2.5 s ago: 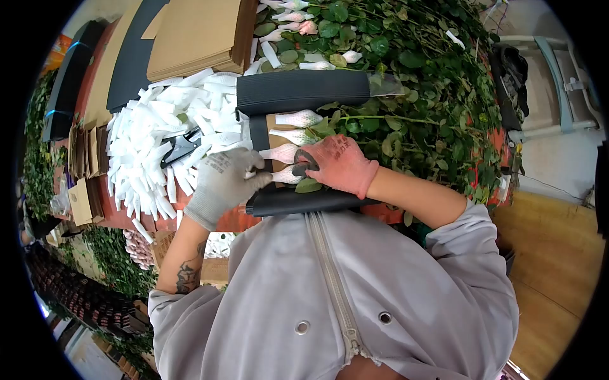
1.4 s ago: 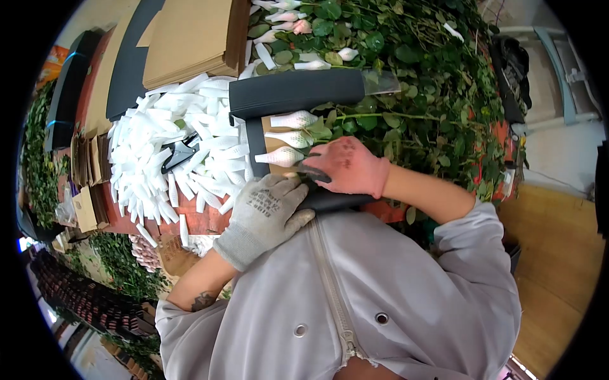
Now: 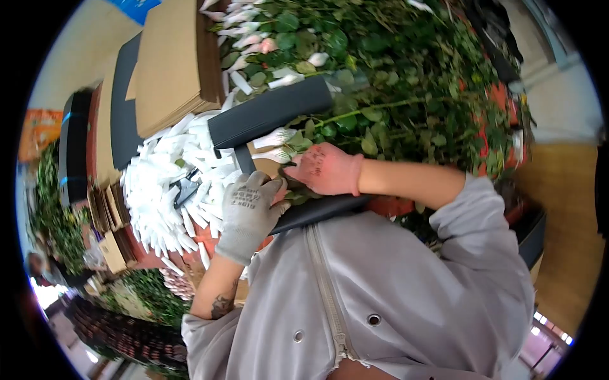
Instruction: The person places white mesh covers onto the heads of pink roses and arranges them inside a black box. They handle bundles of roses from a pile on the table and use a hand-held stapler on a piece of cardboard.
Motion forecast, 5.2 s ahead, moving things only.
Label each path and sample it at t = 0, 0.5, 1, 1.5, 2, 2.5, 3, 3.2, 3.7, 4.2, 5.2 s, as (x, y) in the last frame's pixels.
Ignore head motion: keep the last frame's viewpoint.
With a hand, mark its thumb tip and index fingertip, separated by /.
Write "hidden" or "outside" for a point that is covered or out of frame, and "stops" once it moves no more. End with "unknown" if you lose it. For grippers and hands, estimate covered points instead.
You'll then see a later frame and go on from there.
pink rose: (280, 155) (277, 166) (277, 184) (271, 170) (271, 170) (271, 170) (271, 170) (271, 170) (271, 170) (271, 170) hidden
pink rose: (281, 137) (281, 137) (281, 137) (281, 137) (270, 143) (269, 146) (268, 154) (264, 157) (266, 155) (267, 155) hidden
white mesh cover: (272, 155) (274, 168) hidden hidden hidden hidden hidden hidden hidden hidden hidden
white mesh cover: (273, 139) (273, 139) (273, 139) (273, 139) (273, 139) (273, 139) (265, 155) (260, 159) hidden hidden hidden
left hand: (281, 202)/(276, 181) (277, 202)/(274, 193) (268, 195)/(270, 183) (218, 186)/(214, 173) (274, 191)/(272, 173) (277, 191)/(275, 171) (249, 164)/(246, 160) (240, 169)/(238, 164) (259, 186)/(261, 168) (245, 176)/(245, 155) (281, 180)/(275, 153)
right hand: (305, 178)/(293, 168) (300, 165)/(296, 151) (298, 164)/(288, 157) (296, 163)/(285, 155) (299, 157)/(289, 144) (295, 144)/(287, 137) (290, 152)/(286, 147) (288, 156)/(277, 146) (292, 154)/(282, 145) (294, 153)/(284, 145) (302, 22)/(296, 16)

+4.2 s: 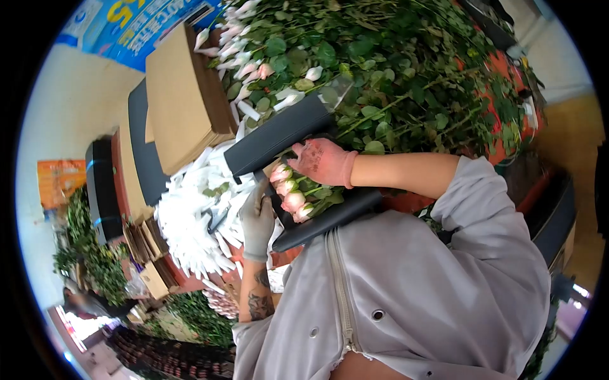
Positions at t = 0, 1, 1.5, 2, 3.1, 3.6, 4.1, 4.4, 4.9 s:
rose with white mesh cover: outside outside outside hidden (248, 10) stops
rose with white mesh cover: hidden hidden hidden hidden outside hidden (211, 29) hidden hidden
left hand: (264, 196)/(262, 178) (296, 195)/(287, 172) (297, 185)/(295, 167) (292, 188)/(289, 173) (292, 199)/(286, 182) (294, 189)/(284, 164) (293, 191)/(286, 172) (290, 189)/(281, 168) (301, 197)/(285, 173)
right hand: (305, 168)/(296, 162) (280, 49)/(274, 45) outside unknown

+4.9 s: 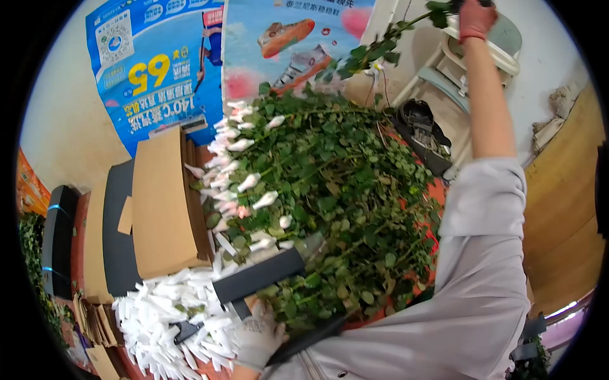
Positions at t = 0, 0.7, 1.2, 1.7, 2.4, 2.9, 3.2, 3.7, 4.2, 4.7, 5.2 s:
pink rose: (457, 5) (258, 296) stops
left hand: (283, 326)/(267, 306) (280, 336)/(269, 317) (280, 336)/(270, 315) (246, 307)/(246, 300) (265, 340)/(261, 330) (282, 343)/(275, 335) (282, 344)/(276, 331) (281, 342)/(273, 326) (257, 329)/(251, 313) (256, 328)/(247, 310) (251, 368)/(248, 359)
right hand: outside (293, 292)/(279, 289) (286, 293)/(272, 292) (287, 292)/(272, 290) (289, 301)/(283, 295) (286, 315)/(281, 308) (286, 317)/(280, 309) (280, 309)/(275, 299) (282, 305)/(277, 295) (325, 303)/(311, 293) (354, 323)/(342, 311)

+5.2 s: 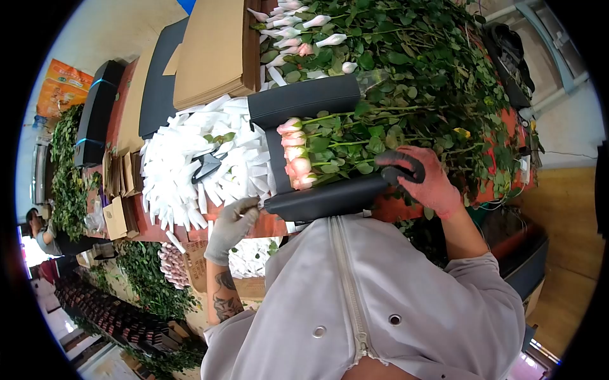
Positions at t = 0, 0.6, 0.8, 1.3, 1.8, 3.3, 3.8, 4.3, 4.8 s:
black corrugated wrapping sheet: (326, 199) (299, 198) (290, 198) (308, 196) (318, 202) stops
left hand: (257, 211)/(259, 201) (254, 199)/(258, 188) (248, 171)/(249, 154) (249, 165)/(251, 153) (273, 164)/(273, 163) (284, 175)/(282, 162) (281, 175)/(281, 161) (275, 166)/(278, 157) (290, 171)/(290, 162)
right hand: (396, 179)/(388, 154) (331, 204)/(316, 186) (349, 201)/(331, 183) (361, 197)/(347, 179) (331, 183)/(322, 163) (336, 167)/(335, 157) (331, 165)/(333, 158) (322, 179)/(318, 163) (319, 182)/(319, 170)

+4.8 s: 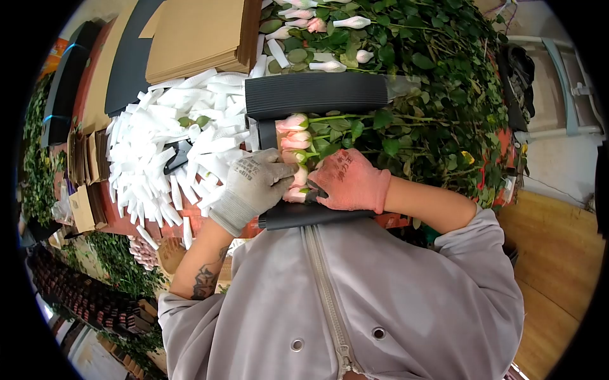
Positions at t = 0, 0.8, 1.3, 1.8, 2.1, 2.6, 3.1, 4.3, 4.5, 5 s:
black corrugated wrapping sheet: (314, 216) (314, 216) (314, 216) (314, 216) (314, 216) (324, 212) (312, 197) (318, 167) (313, 163) (318, 169)
left hand: (290, 183)/(290, 171) (294, 191)/(289, 179) (310, 192)/(299, 168) (307, 186)/(301, 160) (239, 200)/(243, 185) (270, 240)/(268, 235) (274, 243)/(289, 239) (88, 177)/(76, 184) (71, 151)/(62, 156) (149, 28)/(133, 26)
right hand: (322, 197)/(323, 181) (325, 174)/(325, 160) (323, 149)/(325, 135) (325, 146)/(322, 124) (374, 157)/(374, 122) (388, 203)/(396, 170) (366, 240)/(342, 218) (326, 180)/(311, 141) (325, 183)/(310, 142) (323, 164)/(314, 152)

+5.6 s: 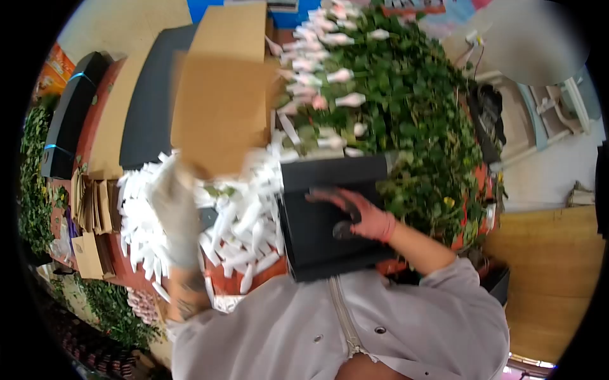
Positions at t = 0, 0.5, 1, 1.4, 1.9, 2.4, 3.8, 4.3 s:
black hand-held stapler: (207, 218) (207, 218) (207, 218) (207, 218) (210, 210) (219, 237) (233, 244) (241, 203)
small brown cardboard piece: (224, 114) (328, 201) (321, 220) (321, 222) stops
black corrugated wrapping sheet: (328, 237) (346, 266) stops
left hand: (188, 155)/(198, 154) (295, 224)/(283, 224) (300, 218)/(286, 229) (257, 233)/(255, 225) (209, 224)/(208, 195) (210, 229)/(239, 222) (233, 252)/(205, 222) (251, 216)/(214, 189)
right hand: (335, 229)/(320, 200) (344, 193)/(324, 182) (331, 216)/(327, 203) (332, 217)/(345, 205) (336, 219)/(347, 208) (340, 219)/(347, 209) (330, 244)/(314, 217) (326, 248)/(320, 213)

